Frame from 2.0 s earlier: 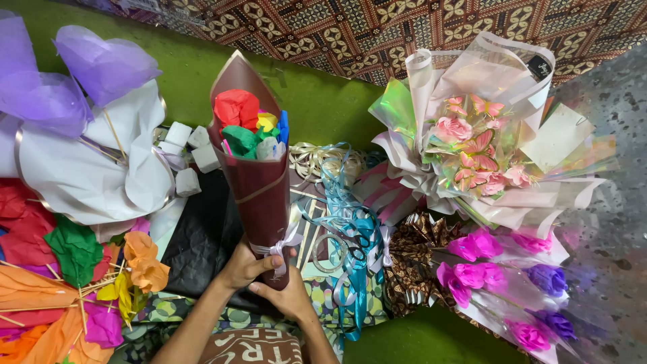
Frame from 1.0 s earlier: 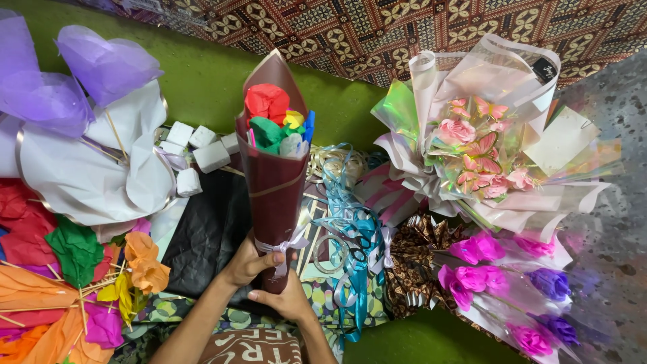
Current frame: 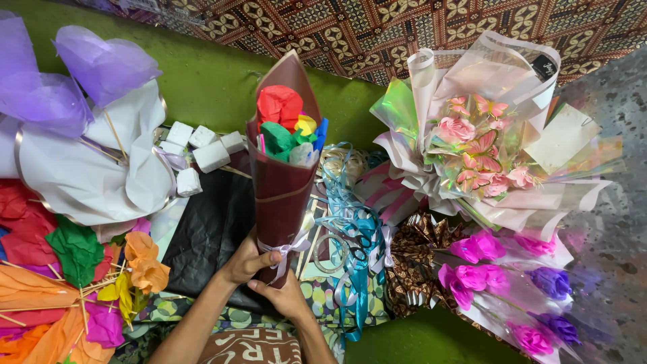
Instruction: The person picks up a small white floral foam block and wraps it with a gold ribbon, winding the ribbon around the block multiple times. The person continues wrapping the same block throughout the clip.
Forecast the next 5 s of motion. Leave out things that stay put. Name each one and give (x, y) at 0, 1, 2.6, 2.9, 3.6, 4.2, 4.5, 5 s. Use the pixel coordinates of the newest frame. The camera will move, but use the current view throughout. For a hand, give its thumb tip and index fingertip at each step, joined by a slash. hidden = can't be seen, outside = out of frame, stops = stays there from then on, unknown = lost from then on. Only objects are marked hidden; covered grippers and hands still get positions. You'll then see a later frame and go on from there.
maroon-wrapped paper flower bouquet: (283, 177) (269, 180) (240, 182) outside (13, 321) stops
white foam block: (211, 156) (211, 156) (211, 156) (211, 156) (211, 156) (211, 156) (215, 154) (228, 170)
left hand: (281, 253)/(287, 216) (258, 247)/(277, 219) (249, 292)/(224, 249) (35, 320)/(2, 308) (83, 347)/(86, 348) (230, 193)/(227, 184) (223, 172)/(215, 155) (240, 179)/(218, 161)
right hand: (251, 282)/(260, 260) (252, 285)/(255, 264) (263, 301)/(268, 264) (256, 289)/(258, 267) (262, 275)/(262, 264) (292, 268)/(294, 262) stops

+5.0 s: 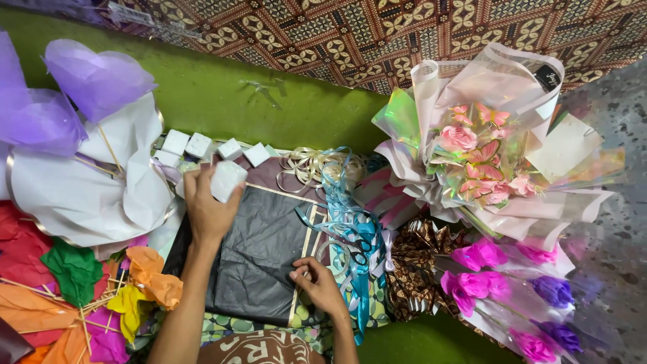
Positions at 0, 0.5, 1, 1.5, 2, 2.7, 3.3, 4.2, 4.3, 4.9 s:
white foam block: (227, 180) (241, 227) (238, 235) (225, 233) (285, 284) (248, 265) (262, 277) (241, 285) (241, 279) (239, 228)
gold ribbon: (303, 168) (301, 170) (281, 242) (283, 259) (298, 242) (284, 251) (279, 238) (273, 275) (272, 270) (265, 234)
left hand: (239, 186)/(216, 169) (251, 231)/(232, 214) (227, 225)/(259, 228) (201, 232)/(220, 206) (277, 293)/(284, 264) (254, 281)/(258, 250) (273, 301)/(278, 267) (253, 268)/(253, 251) (255, 265)/(254, 248) (268, 247)/(257, 228)
right hand: (292, 273)/(292, 268) (282, 207)/(286, 189) (255, 287)/(256, 287) (317, 304)/(322, 310) (313, 241)/(283, 234) (367, 216)/(379, 202) (296, 217)/(277, 221) (269, 289)/(283, 268) (275, 275)/(277, 262) (277, 240)/(296, 244)

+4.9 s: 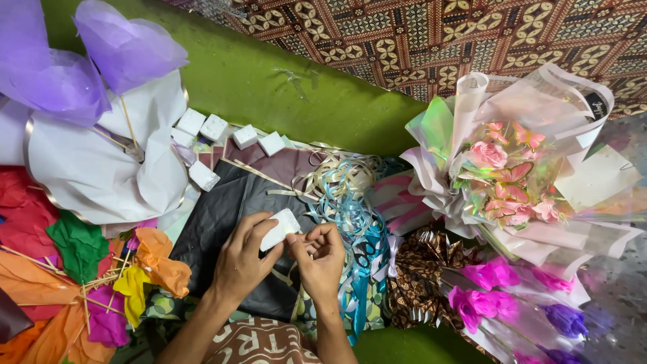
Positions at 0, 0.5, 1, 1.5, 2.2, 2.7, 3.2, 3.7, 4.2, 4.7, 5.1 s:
white foam block: (279, 229) (274, 224) (281, 224) (281, 230) (283, 232) (292, 266) (290, 269) (285, 242) (281, 226) (276, 220) (296, 233)
gold ribbon: (290, 233) (292, 231) (293, 222) (292, 237) (297, 236) (304, 264) (310, 241) (309, 238) (311, 245) (296, 226) (310, 230)
left hand: (280, 241)/(274, 222) (280, 235)/(280, 218) (277, 228)/(278, 207) (264, 214)/(282, 210) (265, 216)/(284, 212) (290, 248)/(305, 253) (297, 252)/(301, 260) (288, 235)/(288, 232) (284, 222)/(284, 214) (287, 233)/(285, 218) (303, 248)/(305, 233)
right hand: (292, 236)/(311, 242) (296, 237)/(300, 235) (305, 236)/(303, 241) (309, 245)/(305, 246) (318, 246)/(311, 246) (304, 242)/(296, 239) (312, 236)/(310, 224) (319, 256)/(330, 247) (352, 294)/(360, 291) (331, 256)/(336, 255) (339, 248)/(325, 229)

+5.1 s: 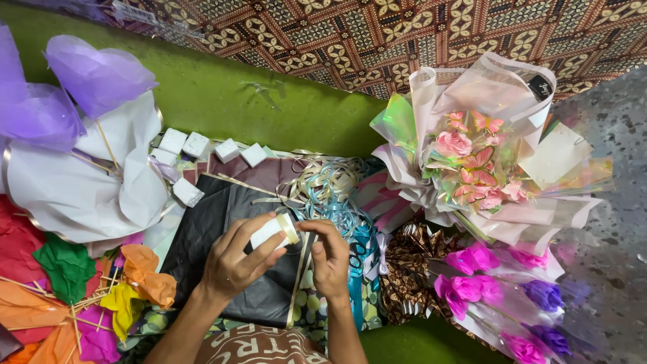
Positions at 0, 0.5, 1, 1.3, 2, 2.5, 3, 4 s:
white foam block: (274, 233) (268, 231) (269, 227) (271, 226) (277, 252) (289, 253) (281, 240) (271, 236)
gold ribbon: (288, 229) (283, 232) (287, 230) (287, 231) (281, 252) (291, 253) (288, 238) (281, 232)
left hand: (282, 247)/(282, 232) (277, 242)/(277, 232) (278, 237)/(276, 227) (280, 237)/(277, 225) (264, 232)/(279, 233) (275, 255)/(288, 235) (288, 254)/(277, 220) (277, 249)/(268, 225)
right hand: (316, 243)/(304, 228) (283, 252)/(286, 259) (297, 248)/(292, 264) (293, 253)/(283, 266) (288, 273)/(287, 222) (299, 270)/(291, 231) (295, 253)/(297, 228) (293, 247)/(298, 253)

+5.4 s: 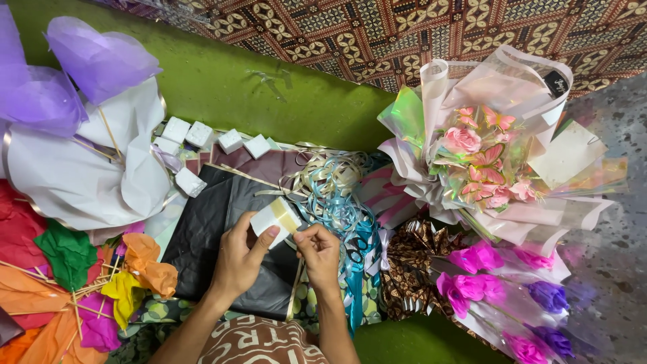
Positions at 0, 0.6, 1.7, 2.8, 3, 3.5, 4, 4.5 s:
white foam block: (276, 221) (285, 231) (282, 243) (277, 227) (287, 235) (285, 237) (285, 231) (268, 219)
gold ribbon: (286, 219) (292, 226) (290, 237) (285, 221) (292, 231) (289, 232) (291, 229) (279, 221)
left hand: (278, 226)/(269, 220) (280, 236)/(283, 233) (264, 234)/(277, 229) (271, 234)/(271, 214) (272, 233)/(284, 226) (267, 234)/(279, 250) (282, 246)/(271, 224) (273, 234)/(253, 215)
right hand: (296, 231)/(296, 236) (302, 236)/(288, 219) (303, 249)/(292, 224) (299, 234)/(300, 243) (305, 246)/(299, 224) (300, 247)/(288, 229) (298, 241)/(290, 232) (305, 245)/(307, 256)

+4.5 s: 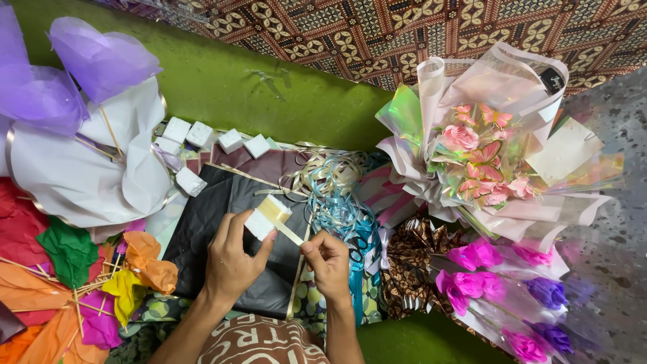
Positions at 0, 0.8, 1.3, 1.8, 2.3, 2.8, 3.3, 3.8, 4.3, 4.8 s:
white foam block: (268, 217) (292, 235) (289, 234) (289, 235) (271, 219) (283, 230) (290, 233) (285, 236) (285, 227) (285, 228)
gold ribbon: (278, 219) (300, 230) (296, 231) (295, 231) (281, 220) (294, 231) (295, 230) (287, 234) (291, 223) (292, 226)
left hand: (272, 233)/(253, 214) (283, 240)/(289, 233) (289, 250)/(278, 226) (287, 253)/(280, 228) (276, 236)/(257, 213) (278, 241)/(273, 224) (274, 235)/(284, 229) (262, 228)/(286, 237) (285, 247)/(272, 219) (279, 244)/(272, 222)
right hand: (304, 243)/(307, 255) (311, 244)/(311, 243) (304, 249)/(294, 226) (304, 247)/(293, 228) (298, 253)/(299, 264) (297, 247)/(299, 259) (300, 247)/(295, 219) (292, 249)/(285, 241) (294, 242)/(290, 236) (300, 244)/(301, 252)

